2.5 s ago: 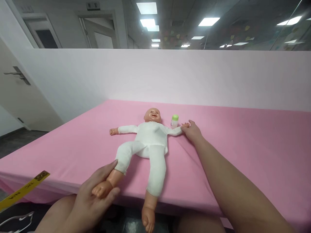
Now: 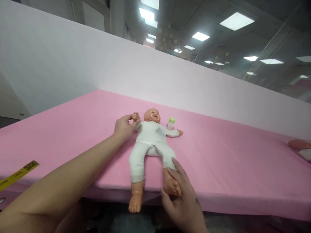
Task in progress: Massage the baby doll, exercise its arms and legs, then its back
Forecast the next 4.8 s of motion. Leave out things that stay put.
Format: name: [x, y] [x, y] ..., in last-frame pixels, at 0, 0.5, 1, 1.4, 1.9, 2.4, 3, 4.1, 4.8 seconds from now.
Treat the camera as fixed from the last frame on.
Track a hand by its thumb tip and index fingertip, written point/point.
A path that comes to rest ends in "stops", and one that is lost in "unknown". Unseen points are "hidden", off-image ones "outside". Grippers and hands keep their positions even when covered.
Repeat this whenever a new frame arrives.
left hand: [139, 120]/[137, 119] [151, 129]/[153, 126] [137, 118]/[135, 119] [132, 118]/[131, 119] [147, 127]/[150, 120] [146, 127]/[149, 119] [135, 117]/[134, 120] unknown
right hand: [166, 188]/[166, 169] [161, 146]/[159, 132] [167, 167]/[168, 155] [162, 201]/[161, 181] [164, 161]/[166, 147] [160, 152]/[162, 141] [160, 201]/[161, 185] [157, 154]/[161, 147] [164, 202]/[165, 188]

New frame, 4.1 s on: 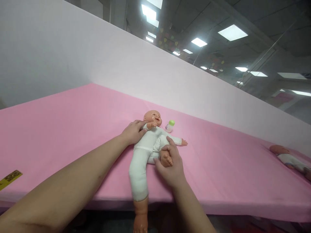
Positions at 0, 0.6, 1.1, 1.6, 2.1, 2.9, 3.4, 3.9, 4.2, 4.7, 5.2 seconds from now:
right hand: [157, 159]/[162, 152] [164, 213]/[166, 198] [166, 192]/[168, 171] [156, 155]/[161, 143] [168, 188]/[171, 170] [165, 193]/[168, 171] [154, 156]/[157, 145] [159, 178]/[161, 163] [157, 198]/[157, 180] [165, 182]/[167, 165] [156, 146]/[159, 138]

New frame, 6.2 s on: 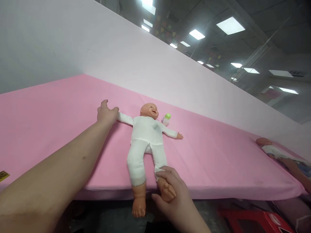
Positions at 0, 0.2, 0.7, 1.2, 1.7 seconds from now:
left hand: [118, 108]/[107, 101] [120, 107]/[110, 100] [154, 124]/[147, 111] [152, 127]/[144, 115] [145, 119]/[139, 113]
right hand: [157, 194]/[157, 175] [158, 201]/[152, 177] [169, 172]/[169, 159] [156, 123]/[153, 124] [152, 124]/[152, 123]

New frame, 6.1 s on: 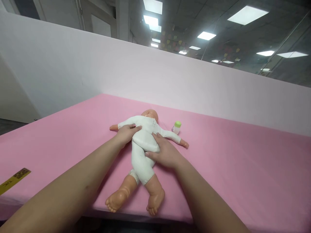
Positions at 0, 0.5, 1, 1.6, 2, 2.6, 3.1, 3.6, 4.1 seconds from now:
baby doll with white cloth body: [146, 133] [151, 130] [151, 131] [152, 132] [152, 132] [153, 131] [151, 132] [153, 132] [153, 137]
left hand: [142, 126]/[138, 127] [145, 128]/[143, 123] [152, 152]/[152, 131] [147, 151]/[146, 126] [146, 152]/[147, 127] [153, 140]/[152, 133] [149, 141]/[148, 147] [145, 141]/[149, 142] [149, 140]/[150, 143]
right hand: [147, 154]/[152, 133] [157, 145]/[157, 133] [151, 152]/[155, 132] [160, 155]/[157, 133] [164, 153]/[158, 133] [161, 142]/[159, 135] [158, 146]/[153, 149] [156, 144]/[156, 147] [159, 141]/[161, 148]

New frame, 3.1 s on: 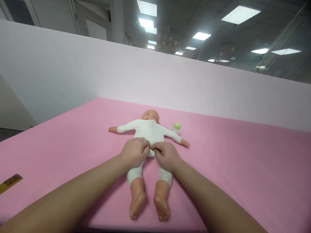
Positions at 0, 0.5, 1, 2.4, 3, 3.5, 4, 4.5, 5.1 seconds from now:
baby doll with white cloth body: [150, 137] [151, 137] [152, 142] [150, 150] [150, 151] [150, 151] [150, 150] [150, 151] [149, 148]
left hand: [148, 146]/[147, 152] [143, 146]/[148, 147] [148, 146]/[148, 148] [148, 149]/[146, 153] [147, 151]/[150, 149] [146, 152]/[153, 138] [146, 152]/[153, 135] [147, 151]/[152, 136] [141, 136]/[137, 145]
right hand: [157, 151]/[152, 154] [155, 148]/[155, 152] [158, 146]/[160, 153] [157, 151]/[153, 152] [157, 149]/[151, 148] [157, 146]/[153, 138] [156, 147]/[155, 136] [155, 147]/[155, 135] [158, 142]/[161, 134]

